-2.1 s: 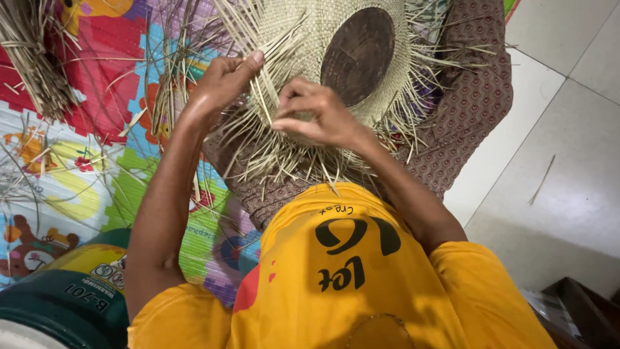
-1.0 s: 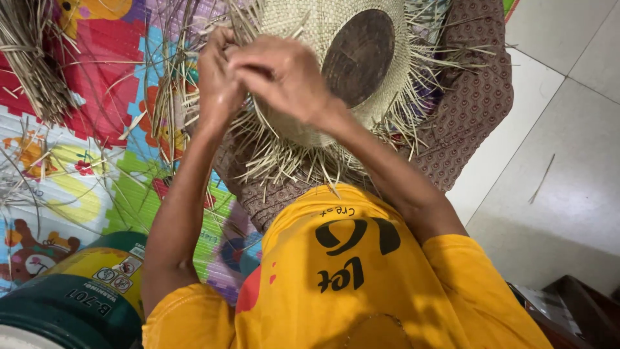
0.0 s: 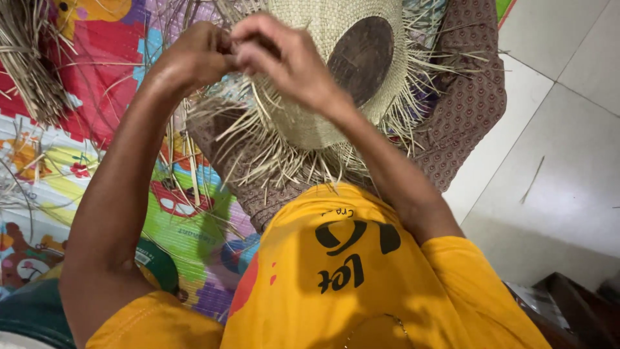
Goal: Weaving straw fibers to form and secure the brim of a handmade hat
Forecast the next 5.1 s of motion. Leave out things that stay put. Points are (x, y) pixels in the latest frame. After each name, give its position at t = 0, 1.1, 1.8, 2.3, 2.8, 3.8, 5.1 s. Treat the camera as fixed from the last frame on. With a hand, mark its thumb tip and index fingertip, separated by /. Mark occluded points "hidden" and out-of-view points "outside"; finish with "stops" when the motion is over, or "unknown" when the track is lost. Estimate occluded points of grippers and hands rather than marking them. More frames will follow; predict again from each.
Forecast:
left hand: (241, 66)/(235, 66) (250, 63)/(244, 72) (248, 62)/(237, 83) (247, 67)/(252, 79) (255, 72)/(254, 76) (251, 65)/(254, 73) (258, 57)/(250, 55)
right hand: (242, 50)/(235, 42) outside/(259, 18) (240, 3)/(244, 7) (257, 86)/(266, 86) (265, 69)/(269, 72) (252, 58)/(249, 40) (253, 55)/(261, 53)

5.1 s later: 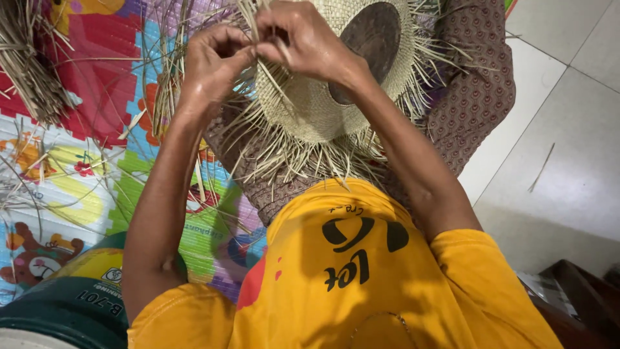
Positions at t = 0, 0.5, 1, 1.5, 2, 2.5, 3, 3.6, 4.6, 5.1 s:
left hand: (257, 50)/(250, 49) (257, 50)/(252, 61) (253, 48)/(249, 47) (264, 45)/(260, 56) (261, 49)/(259, 47) (270, 44)/(270, 42) (261, 38)/(259, 38) (266, 39)/(251, 66) (263, 49)/(252, 36) (238, 63)/(249, 61)
right hand: (252, 49)/(261, 46) (256, 26)/(251, 29) (274, 43)/(269, 49) (264, 45)/(266, 43) (266, 22)/(264, 23) (267, 47)/(273, 38) (278, 64)/(275, 57) (288, 94)/(275, 93) (271, 51)/(269, 52) (209, 121)/(199, 96)

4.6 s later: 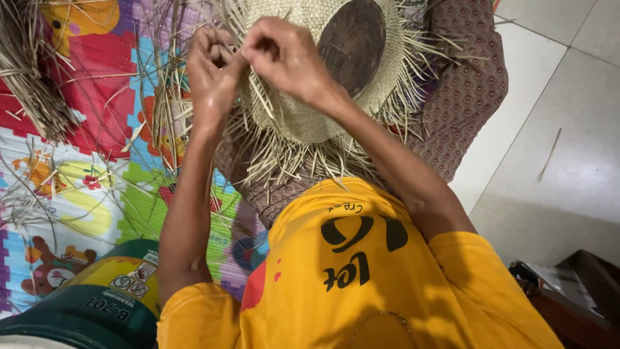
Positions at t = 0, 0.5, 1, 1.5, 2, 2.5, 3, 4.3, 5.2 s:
left hand: (242, 54)/(230, 42) (218, 69)/(229, 66) (223, 61)/(227, 64) (230, 59)/(228, 64) (236, 57)/(234, 73) (233, 59)/(236, 68) (235, 56)/(240, 62) (230, 46)/(230, 46) (240, 38)/(237, 43)
right hand: (250, 55)/(246, 56) (194, 127)/(181, 104) (194, 108)/(175, 80) (242, 66)/(252, 65) (249, 39)/(259, 36) (254, 56)/(238, 39) (238, 62)/(240, 60) (250, 54)/(243, 55) (241, 41)/(243, 34)

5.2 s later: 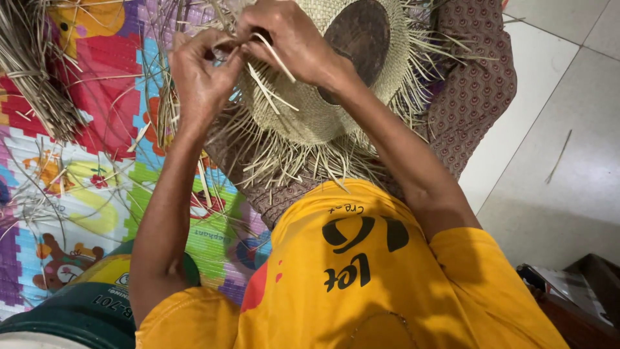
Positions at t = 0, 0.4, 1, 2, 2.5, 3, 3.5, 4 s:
left hand: (242, 43)/(239, 47) (240, 41)/(233, 62) (246, 45)/(249, 50) (245, 41)/(243, 42) (251, 48)/(237, 36) (248, 52)/(228, 43) (248, 55)/(245, 53) (241, 56)/(230, 70)
right hand: (243, 46)/(245, 39) (256, 67)/(252, 60) (247, 32)/(245, 32) (264, 73)/(261, 75) (264, 101)/(254, 94) (255, 42)/(245, 37) (243, 45)/(243, 41) (188, 114)/(177, 108)

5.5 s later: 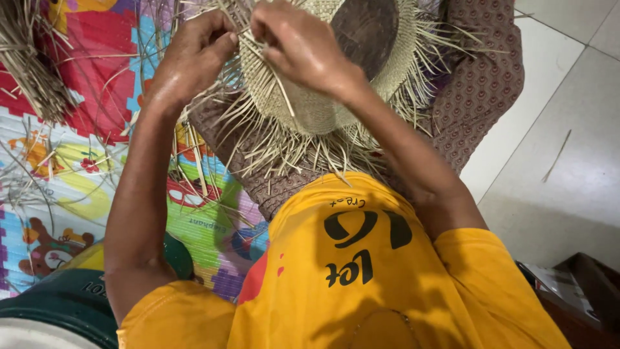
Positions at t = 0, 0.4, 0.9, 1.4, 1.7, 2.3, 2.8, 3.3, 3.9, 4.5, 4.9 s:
left hand: (233, 39)/(234, 46) (234, 43)/(238, 48) (235, 42)/(236, 50) (238, 39)/(237, 49) (238, 38)/(238, 50) (243, 33)/(239, 49) (248, 26)/(235, 48) (235, 24)/(239, 25) (236, 17)/(238, 24) (245, 24)/(244, 35) (241, 29)/(237, 48)
right hand: (266, 49)/(262, 37) (280, 38)/(249, 42) (252, 24)/(251, 38) (253, 26)/(264, 27) (279, 7)/(288, 9) (235, 39)/(224, 6) (241, 33)/(244, 39) (239, 16)/(254, 15) (242, 18)/(239, 11) (246, 21)/(254, 12) (253, 46)/(251, 44)

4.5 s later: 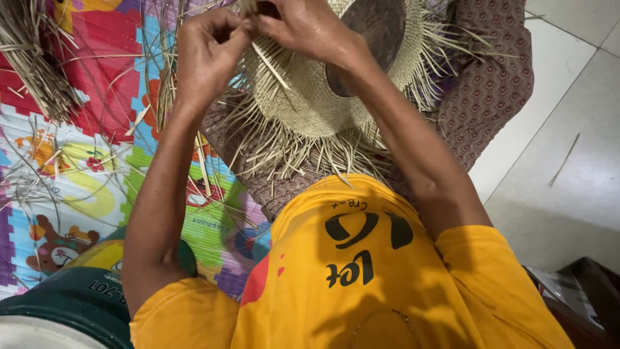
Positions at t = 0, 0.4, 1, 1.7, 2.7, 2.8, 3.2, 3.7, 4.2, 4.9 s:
left hand: (251, 26)/(250, 37) (247, 31)/(242, 50) (251, 31)/(245, 44) (249, 34)/(245, 35) (255, 28)/(256, 36) (254, 27)/(252, 30) (257, 24)/(253, 31) (258, 20)/(249, 35) (256, 30)/(252, 25) (247, 21)/(244, 23)
right hand: (252, 23)/(261, 13) (259, 49)/(257, 48) (251, 24)/(247, 19) (246, 4)/(258, 4) unknown

